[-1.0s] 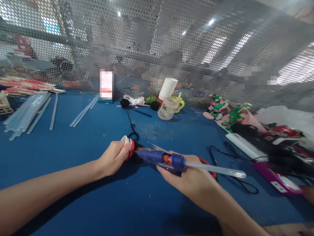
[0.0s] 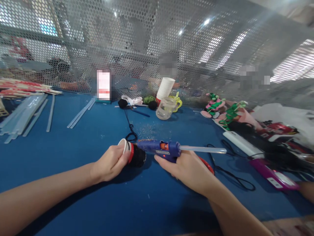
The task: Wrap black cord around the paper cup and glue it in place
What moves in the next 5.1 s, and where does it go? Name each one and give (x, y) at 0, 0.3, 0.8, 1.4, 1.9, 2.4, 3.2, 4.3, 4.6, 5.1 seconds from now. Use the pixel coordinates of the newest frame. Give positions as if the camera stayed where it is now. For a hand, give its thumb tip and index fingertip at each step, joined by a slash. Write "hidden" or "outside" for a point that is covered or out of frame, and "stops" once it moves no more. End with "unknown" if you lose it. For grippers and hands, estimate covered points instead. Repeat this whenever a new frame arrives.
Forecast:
paper cup wrapped in black and red cord: (133, 153) (133, 154) (133, 153) (132, 150) (132, 151) (131, 153) (135, 156) (135, 164) (134, 164) (138, 168)
blue hot glue gun: (160, 147) (161, 148) (161, 149) (158, 161) (165, 148) (164, 124) (168, 129) stops
black cord: (132, 134) (132, 134) (132, 134) (132, 134) (132, 134) (132, 134) (132, 135) (141, 135) stops
left hand: (129, 150)/(124, 163) (129, 152)/(125, 164) (129, 148)/(124, 161) (129, 142)/(122, 156) (128, 140)/(121, 155) (128, 149)/(121, 161) (132, 161)/(128, 170) (134, 144)/(128, 161) (133, 145)/(127, 160) (136, 151)/(126, 168)
right hand: (158, 155)/(167, 168) (159, 155)/(169, 169) (158, 157)/(166, 166) (156, 167)/(157, 171) (160, 160)/(164, 164) (162, 128)/(164, 136) (132, 145)/(133, 146) (148, 137)/(146, 133) (150, 136)/(149, 133) (145, 137)/(143, 135)

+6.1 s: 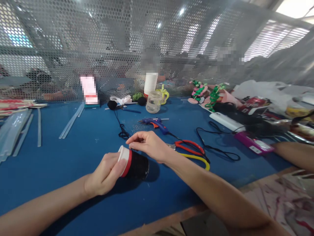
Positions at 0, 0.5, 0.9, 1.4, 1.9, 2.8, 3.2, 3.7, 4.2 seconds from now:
paper cup wrapped in black and red cord: (133, 163) (133, 162) (132, 162) (125, 149) (121, 145) (123, 146) (128, 149) (130, 154) (128, 154)
left hand: (125, 159)/(117, 176) (124, 156)/(117, 174) (122, 151)/(119, 169) (115, 139)/(118, 154) (116, 139)/(114, 151) (116, 141)/(115, 155) (123, 140)/(127, 152) (129, 149)/(125, 160) (126, 143)/(123, 157)
right hand: (129, 145)/(127, 144) (128, 146)/(125, 146) (127, 146)/(125, 146) (137, 132)/(137, 136) (136, 144)/(136, 148) (138, 143)/(133, 133) (134, 156)/(130, 139) (131, 142)/(121, 145) (150, 114)/(147, 124)

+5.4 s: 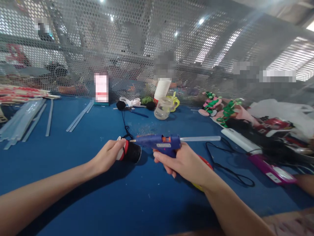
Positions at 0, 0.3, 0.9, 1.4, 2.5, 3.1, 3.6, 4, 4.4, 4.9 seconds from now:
blue hot glue gun: (159, 142) (155, 149) (152, 158) (151, 159) (157, 152) (159, 148) (158, 145) (157, 146) (157, 153) (153, 161)
left hand: (127, 138)/(121, 153) (126, 138)/(124, 154) (126, 138)/(122, 154) (126, 138)/(123, 154) (126, 143)/(120, 158) (127, 145)/(120, 160) (127, 147)/(121, 161) (127, 146)/(120, 161) (127, 143)/(120, 158) (126, 140)/(121, 157)
right hand: (155, 153)/(155, 158) (152, 159)/(155, 168) (151, 164)/(152, 166) (151, 165)/(150, 166) (155, 161)/(161, 171) (157, 159)/(163, 170) (156, 156)/(161, 166) (156, 156)/(162, 168) (156, 161)/(163, 170) (153, 167)/(154, 170)

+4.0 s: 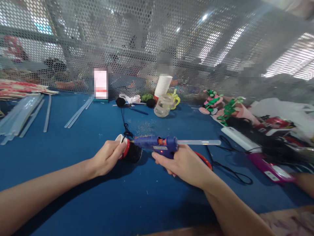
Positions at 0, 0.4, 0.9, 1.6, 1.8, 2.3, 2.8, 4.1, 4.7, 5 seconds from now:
paper cup wrapped in black and red cord: (130, 150) (128, 149) (128, 146) (127, 147) (128, 148) (129, 149) (130, 150) (129, 152) (131, 156) (133, 161)
blue hot glue gun: (156, 144) (155, 151) (151, 158) (150, 159) (155, 152) (155, 145) (153, 141) (167, 131) stops
black cord: (127, 130) (127, 130) (127, 130) (127, 130) (127, 130) (127, 130) (127, 130) (125, 129) (144, 134) (145, 136)
left hand: (126, 143)/(119, 157) (125, 140)/(119, 155) (125, 137)/(119, 154) (125, 137)/(120, 154) (125, 138)/(120, 154) (126, 140)/(120, 157) (126, 143)/(118, 158) (128, 153)/(122, 165) (129, 140)/(123, 157) (132, 144)/(125, 161)
right hand: (155, 154)/(160, 165) (155, 158)/(161, 167) (151, 164)/(153, 167) (151, 165)/(150, 166) (155, 160)/(159, 168) (155, 153)/(158, 164) (151, 151)/(159, 162) (124, 130)/(128, 148) (147, 120)/(145, 125) (148, 120)/(147, 126)

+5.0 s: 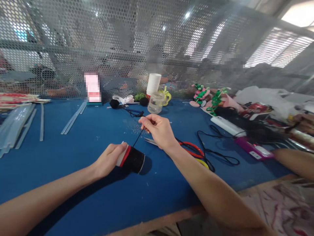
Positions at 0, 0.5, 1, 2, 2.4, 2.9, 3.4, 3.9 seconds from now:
paper cup wrapped in black and red cord: (131, 158) (135, 161) (136, 163) (135, 165) (135, 166) (129, 146) (129, 152) (127, 153)
black cord: (140, 133) (138, 132) (135, 131) (124, 136) (124, 137) (118, 131) stops
left hand: (129, 142)/(123, 159) (129, 150)/(119, 167) (127, 154)/(117, 172) (122, 156)/(113, 174) (123, 156)/(112, 172) (122, 147)/(124, 159) (128, 141)/(125, 154) (128, 141)/(125, 154)
right hand: (141, 118)/(141, 124) (136, 123)/(137, 130) (132, 130)/(134, 136) (125, 146)/(126, 150) (124, 149)/(124, 153) (134, 147)/(130, 141) (130, 167)/(128, 142) (127, 170)/(124, 145)

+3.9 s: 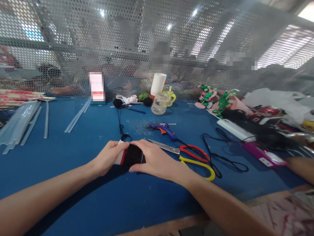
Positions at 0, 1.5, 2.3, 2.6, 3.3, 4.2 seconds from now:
paper cup wrapped in black and red cord: (130, 154) (127, 149) stops
blue hot glue gun: (162, 128) (154, 137) (150, 146) (149, 149) stops
left hand: (131, 142)/(127, 154) (126, 139)/(119, 152) (125, 138)/(120, 150) (125, 138)/(122, 150) (126, 138)/(122, 150) (125, 139)/(121, 153)
right hand: (130, 172)/(127, 145) (153, 148)/(156, 154) (153, 154)/(158, 161) (151, 156)/(154, 160) (151, 158)/(152, 161) (152, 157)/(156, 161)

